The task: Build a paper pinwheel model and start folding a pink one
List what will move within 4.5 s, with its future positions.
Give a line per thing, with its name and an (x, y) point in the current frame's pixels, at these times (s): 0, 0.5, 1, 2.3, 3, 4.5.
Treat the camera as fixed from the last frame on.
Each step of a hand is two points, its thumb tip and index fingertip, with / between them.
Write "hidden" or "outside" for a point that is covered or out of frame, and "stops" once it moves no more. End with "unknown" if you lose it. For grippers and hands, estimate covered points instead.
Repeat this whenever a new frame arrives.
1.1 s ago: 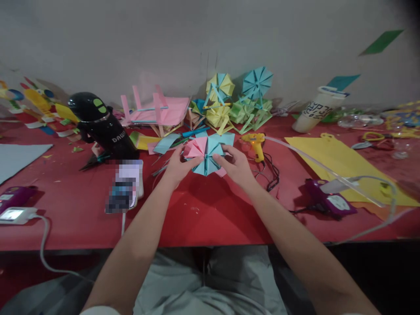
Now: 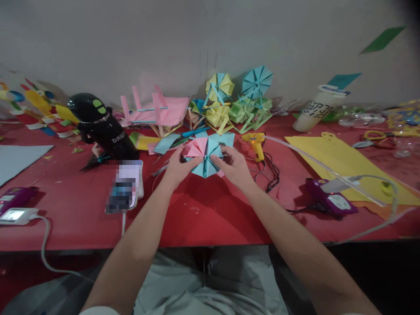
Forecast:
left hand: (201, 157)/(193, 147) (204, 160)/(196, 148) (206, 163)/(197, 147) (200, 156)/(197, 152) (202, 160)/(198, 157) (200, 154)/(194, 147)
right hand: (212, 156)/(214, 157) (213, 154)/(217, 158) (214, 154)/(218, 159) (216, 155)/(214, 155) (218, 156)/(218, 156) (223, 151)/(223, 151)

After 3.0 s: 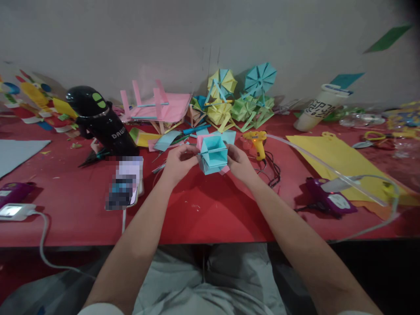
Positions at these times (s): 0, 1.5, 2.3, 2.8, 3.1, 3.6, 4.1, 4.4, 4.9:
blue and pink paper pinwheel: (213, 154) (205, 151) stops
left hand: (204, 157)/(200, 154) (202, 152)/(196, 144) (203, 157)/(195, 147) (204, 158)/(194, 148) (205, 157)/(197, 148) (206, 159)/(199, 146) (205, 160)/(199, 147) (204, 158)/(197, 146) (203, 149)/(199, 142)
right hand: (220, 153)/(219, 153) (224, 149)/(224, 148) (210, 156)/(211, 160) (213, 159)/(211, 161) (214, 159)/(211, 162) (215, 161)/(213, 164) (216, 161)/(215, 165) (216, 159)/(215, 163) (215, 153)/(215, 142)

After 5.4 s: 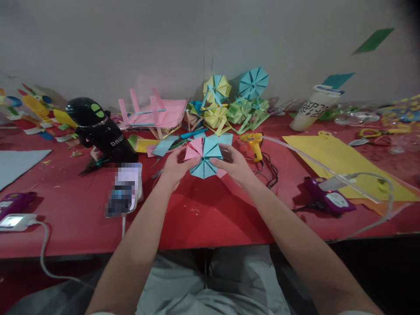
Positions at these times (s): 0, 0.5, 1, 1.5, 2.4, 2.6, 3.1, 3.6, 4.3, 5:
left hand: (201, 157)/(195, 147) (204, 161)/(198, 148) (204, 162)/(198, 148) (205, 161)/(199, 148) (205, 164)/(198, 149) (207, 165)/(198, 149) (207, 164)/(196, 149) stops

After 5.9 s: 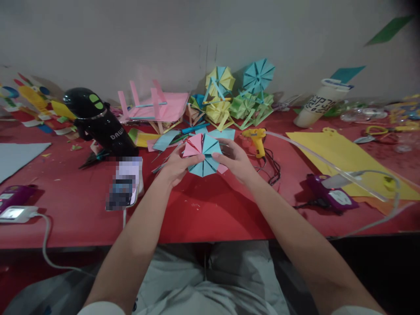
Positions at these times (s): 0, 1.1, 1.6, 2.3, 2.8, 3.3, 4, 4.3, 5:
left hand: (206, 157)/(199, 144) (207, 157)/(200, 144) (207, 157)/(199, 145) (202, 148)/(196, 145) (197, 150)/(194, 145) (200, 152)/(198, 152) (201, 151)/(199, 152) (200, 152)/(199, 151) (198, 150)/(197, 151)
right hand: (213, 155)/(213, 140) (213, 155)/(213, 141) (212, 155)/(212, 140) (209, 157)/(212, 156) (215, 151)/(217, 153) stops

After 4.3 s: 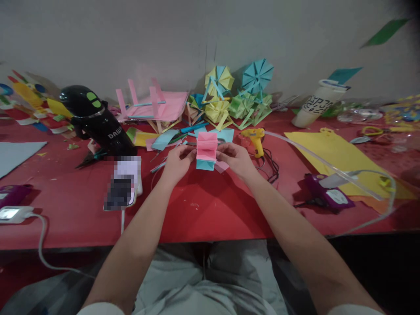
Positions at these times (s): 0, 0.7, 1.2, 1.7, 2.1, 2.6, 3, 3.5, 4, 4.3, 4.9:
blue and pink paper pinwheel: (206, 151) (205, 153) (200, 149) (199, 147) (199, 148) (197, 148) stops
yellow hot glue gun: (255, 137) (255, 137) (255, 137) (254, 136) (254, 127) (238, 137) (230, 145) (225, 147) (226, 147) (226, 147) (233, 145)
left hand: (199, 152)/(198, 151) (197, 149)/(197, 150) (204, 161)/(194, 144) (201, 153)/(190, 141) (199, 154)/(189, 141) (197, 153)/(187, 142) stops
right hand: (213, 154)/(217, 152) (213, 152)/(216, 154) (209, 156)/(212, 158) (249, 147)/(261, 144) (244, 141)/(245, 133) (233, 149)/(229, 150) (226, 157)/(227, 158) (222, 158)/(223, 157) (222, 159)/(225, 159) (223, 158)/(224, 159) (228, 157)/(228, 156)

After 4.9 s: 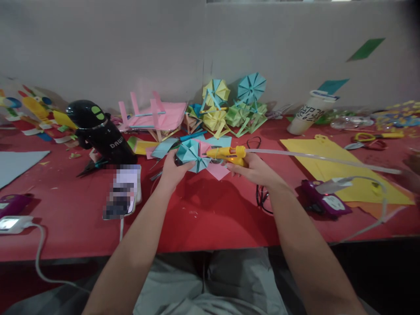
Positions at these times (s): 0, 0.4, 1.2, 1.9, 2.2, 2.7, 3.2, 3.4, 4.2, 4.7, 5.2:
blue and pink paper pinwheel: (194, 156) (195, 155) (197, 156) (197, 157) (197, 156) (196, 156) (194, 157) (192, 158) (192, 164) (192, 164) (187, 163)
yellow hot glue gun: (229, 154) (232, 157) (227, 159) (226, 160) (226, 160) (228, 160) (234, 150) (228, 153) (223, 148) (221, 152) (241, 145)
left hand: (196, 162)/(184, 150) (196, 162)/(185, 149) (199, 163)/(187, 150) (199, 163)/(187, 149) (199, 163)/(186, 149) (197, 163)/(185, 150) (195, 162)/(181, 148) (190, 159)/(173, 142) (230, 172)/(228, 183) (229, 171)/(235, 182) (183, 155)/(176, 141)
right hand: (226, 165)/(226, 164) (225, 165)/(230, 171) (222, 167)/(216, 161) (221, 167)/(218, 164) (221, 167)/(222, 169) (222, 167)/(219, 165) (226, 155)/(227, 157) (220, 159)/(223, 159) (225, 159)/(225, 153) (217, 158)/(221, 159) (227, 147)/(229, 154)

